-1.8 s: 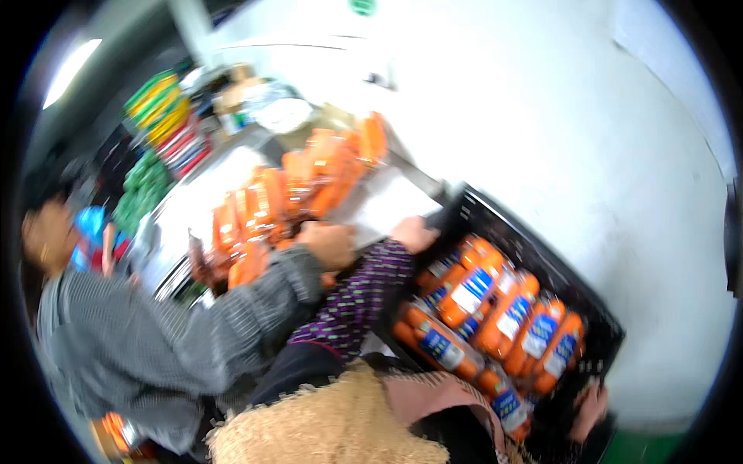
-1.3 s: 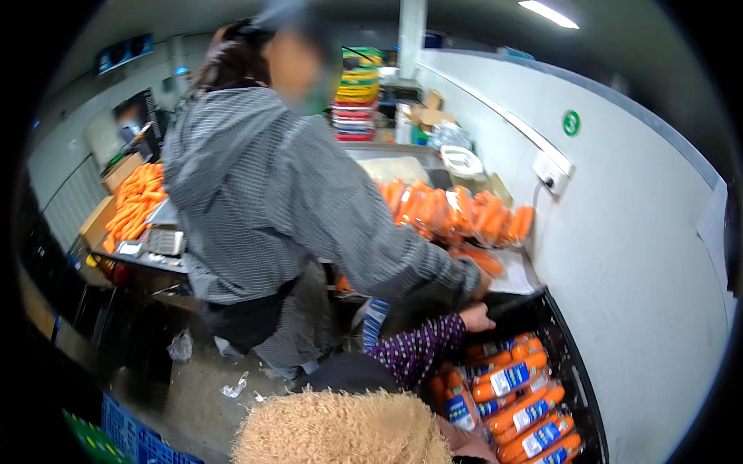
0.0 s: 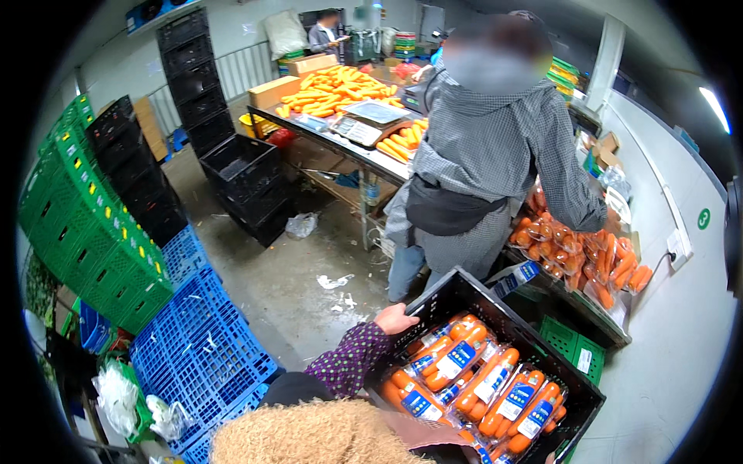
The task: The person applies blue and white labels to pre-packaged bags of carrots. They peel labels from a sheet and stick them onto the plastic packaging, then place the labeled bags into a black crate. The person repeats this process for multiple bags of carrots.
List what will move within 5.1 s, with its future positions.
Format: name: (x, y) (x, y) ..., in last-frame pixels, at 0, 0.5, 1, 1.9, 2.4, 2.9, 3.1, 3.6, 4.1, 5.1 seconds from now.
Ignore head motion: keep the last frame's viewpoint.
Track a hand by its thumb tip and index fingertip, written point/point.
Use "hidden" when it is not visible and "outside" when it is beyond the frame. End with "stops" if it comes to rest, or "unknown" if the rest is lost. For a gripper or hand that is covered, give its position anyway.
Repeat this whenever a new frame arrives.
black crate of labeled carrot packs: (482, 377) (392, 372) (280, 313) (219, 216) (178, 207) (155, 208) (150, 216) (150, 230) (162, 240) (172, 238)
left hand: (418, 320)/(404, 314) (302, 345)/(297, 348) (227, 341)/(226, 347) (191, 287)/(191, 295) (173, 288)/(174, 294) (167, 295)/(170, 297) (176, 297)/(179, 299) (178, 300)/(182, 301) (190, 284)/(192, 284) (193, 292)/(194, 288)
right hand: (555, 452)/outside (515, 379)/(519, 386) (404, 298)/(415, 300) (289, 178)/(296, 178) (225, 172)/(234, 169) (179, 187)/(185, 185) (168, 197)/(173, 195) (173, 224)/(179, 222) (178, 227)/(183, 225) (200, 227)/(206, 219)

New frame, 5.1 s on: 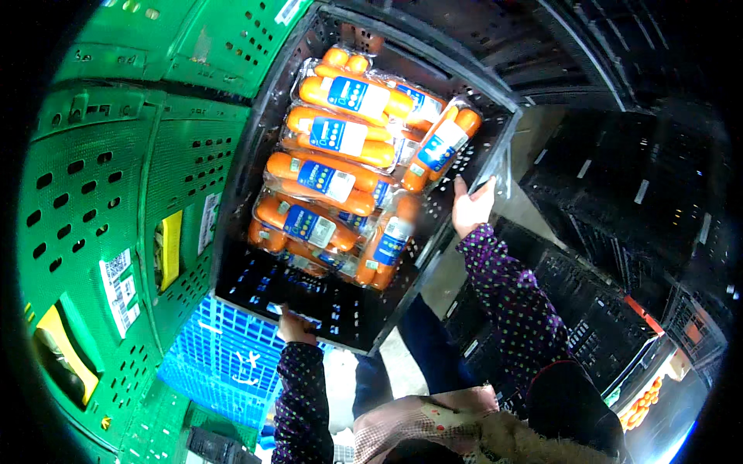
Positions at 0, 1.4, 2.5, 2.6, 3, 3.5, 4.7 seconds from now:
black crate of labeled carrot packs: (354, 180) (382, 288) stops
black plastic crate: (616, 262) (616, 262) (565, 297) (567, 299) (562, 290) (519, 406) outside
right hand: (457, 177)/(486, 173) (473, 435)/(484, 424) unknown

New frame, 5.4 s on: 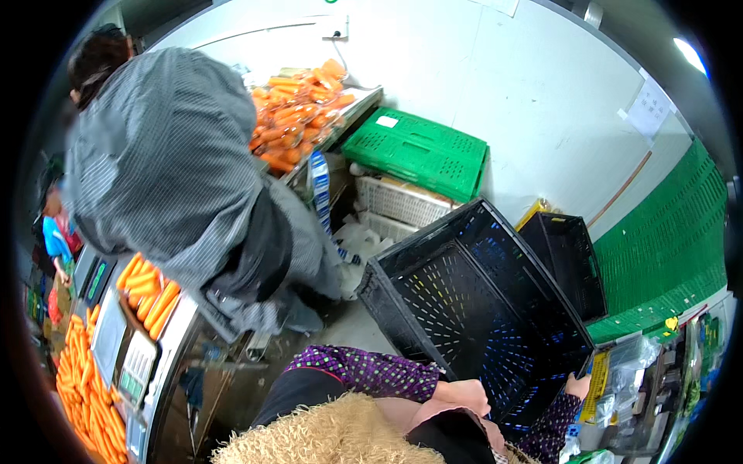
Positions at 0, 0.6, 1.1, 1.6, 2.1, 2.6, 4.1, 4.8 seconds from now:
black plastic crate: (478, 319) (453, 150) (435, 150) (402, 136) stops
wrapped carrot pack: hidden hidden (285, 128) (285, 128) (290, 145) (289, 146) (383, 91) (421, 121)
left hand: (477, 412)/(476, 408) (467, 203)/(463, 194) (328, 130)/(313, 128) (249, 177)/(257, 186) (259, 191)/(268, 198) (272, 194)/(278, 202) (331, 126)/(330, 129) (382, 123)/(384, 128)
right hand: (571, 374)/(589, 372) (558, 159)/(565, 158) (494, 128)/(501, 119) (323, 106)/(330, 113) (304, 125)/(319, 139) (306, 120)/(305, 140) (408, 76)/(396, 83) (441, 135)/(447, 145)

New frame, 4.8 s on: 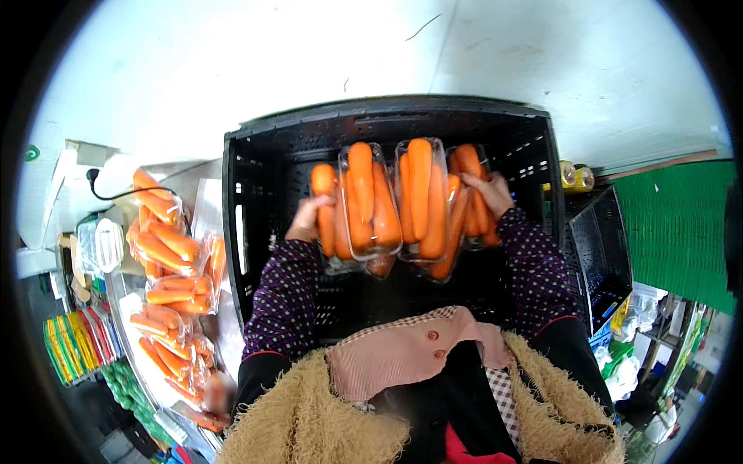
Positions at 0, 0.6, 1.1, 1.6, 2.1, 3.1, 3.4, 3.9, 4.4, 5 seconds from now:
wrapped carrot pack: (325, 209) (282, 219) stops
wrapped carrot pack: (369, 200) (329, 196) (333, 211) (333, 211) (333, 211) (333, 211) (333, 211) (333, 211) (333, 211) (326, 202)
wrapped carrot pack: hidden (365, 192) (365, 192) (365, 192) (365, 192) (365, 192) (365, 192) (365, 192) (376, 203) (378, 197)
wrapped carrot pack: hidden hidden hidden hidden hidden hidden (424, 243) (428, 203) stops
wrapped carrot pack: (474, 191) (456, 195) stops
wrapped carrot pack: (381, 262) (373, 248) (380, 227) (365, 255) (361, 248) (329, 288) stops
wrapped carrot pack: (450, 232) (439, 230) (470, 208) (428, 293) (416, 282) stops
wrapped carrot pack: (421, 197) (407, 206) (407, 206) (407, 206) (413, 212) (407, 204) (346, 236) (249, 233) (231, 238) (235, 236)
left hand: (329, 199)/(337, 194) (375, 216)/(349, 197) (402, 266)/(371, 219) (343, 271)/(336, 243) (357, 273)/(341, 257) (377, 268)/(357, 244) (341, 219)/(342, 200) (200, 232)/(210, 210) (186, 248)/(194, 228) (194, 242)/(198, 222)
right hand: (463, 176)/(471, 173) (436, 201)/(448, 195) (471, 192)/(473, 182) (427, 302)/(427, 281) (406, 218)/(430, 174) (419, 217)/(432, 165) (398, 231)/(395, 180) (407, 219)/(419, 183) (371, 253)/(353, 217) (345, 253)/(332, 215)

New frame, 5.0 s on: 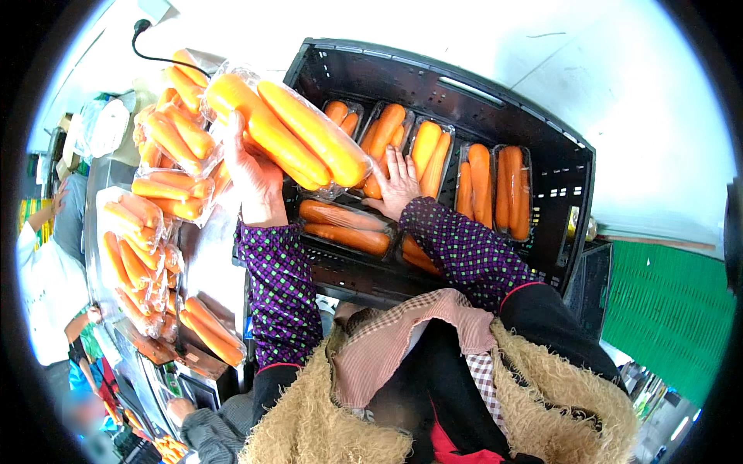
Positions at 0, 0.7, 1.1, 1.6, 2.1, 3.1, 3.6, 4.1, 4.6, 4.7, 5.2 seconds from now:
wrapped carrot pack: (382, 142) (354, 179) stops
wrapped carrot pack: (474, 186) (457, 171) (512, 196) (521, 192) (464, 180) (467, 183) (466, 188) (440, 228) stops
wrapped carrot pack: (512, 193) (512, 193) (509, 187) (506, 181) (504, 177) (513, 174) stops
wrapped carrot pack: (288, 130) (282, 143) (331, 144) (290, 139) (120, 248) (127, 255) stops
strip of blue and white labels: hidden hidden (257, 342) (257, 342) (257, 342) (276, 330) (293, 344) (342, 379) (332, 338) (330, 342) (332, 326)
blue and white label: hidden hidden hidden hidden hidden hidden hidden (345, 346) (332, 223) (332, 228) (333, 231)
left hand: (232, 118)/(240, 102) (249, 127)/(263, 107) (297, 112)/(313, 103) (235, 123)/(262, 101) (104, 234)/(114, 236) (263, 332)/(266, 330) (252, 326)/(255, 324) (343, 345)/(333, 356) (355, 336)/(348, 328) (352, 339)/(344, 332) (351, 323)/(343, 315)
right hand: (368, 203)/(373, 159) (446, 181)/(457, 152) (459, 193)/(472, 163) (511, 197)/(538, 176) (500, 188)/(520, 171) (470, 180)/(476, 159) (465, 179)/(470, 157) (362, 335)/(340, 326) (322, 220)/(309, 206) (330, 231)/(315, 216) (337, 234)/(323, 215)

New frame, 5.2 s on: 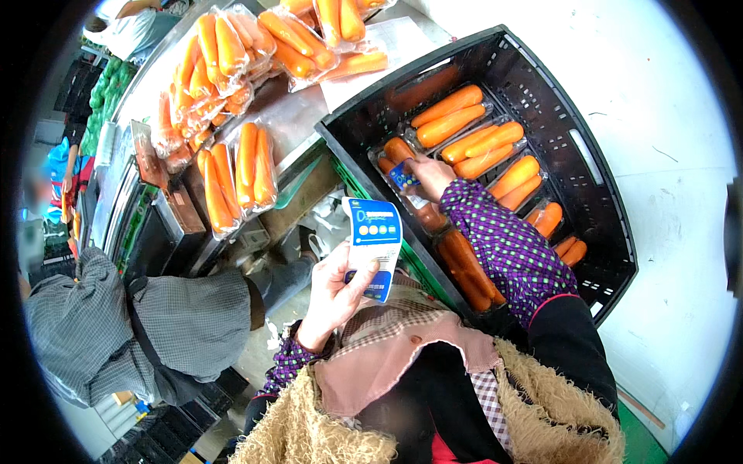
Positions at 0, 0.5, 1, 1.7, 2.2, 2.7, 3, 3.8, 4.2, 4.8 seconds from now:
strip of blue and white labels: (374, 246) (382, 252) (367, 209) (384, 207) (427, 242) (433, 229) (426, 226) (424, 278) (446, 264) (473, 290)
blue and white label: hidden (391, 235) (455, 112) (451, 119) stops
blue and white label: hidden hidden hidden (426, 176) (522, 113) (487, 154) (479, 159) (493, 154) stops
blue and white label: hidden hidden hidden hidden hidden hidden hidden (421, 252) (539, 193) (558, 210)
left hand: (375, 265)/(375, 251) (391, 260)/(391, 239) (363, 244)/(363, 235) (394, 221)/(388, 207) (400, 258)/(395, 254) (404, 254)/(403, 243) (411, 253)/(408, 241) (416, 267)/(414, 258) (406, 279)/(406, 273) (431, 283)/(431, 272)
right hand: (406, 188)/(407, 164) (396, 238)/(399, 223) (455, 109)/(471, 103) (428, 181)/(415, 153) (551, 120)/(550, 113) (484, 151)/(498, 145) (477, 147)/(490, 140) (456, 220)/(457, 210) (537, 190)/(546, 186) (465, 255)/(467, 230)

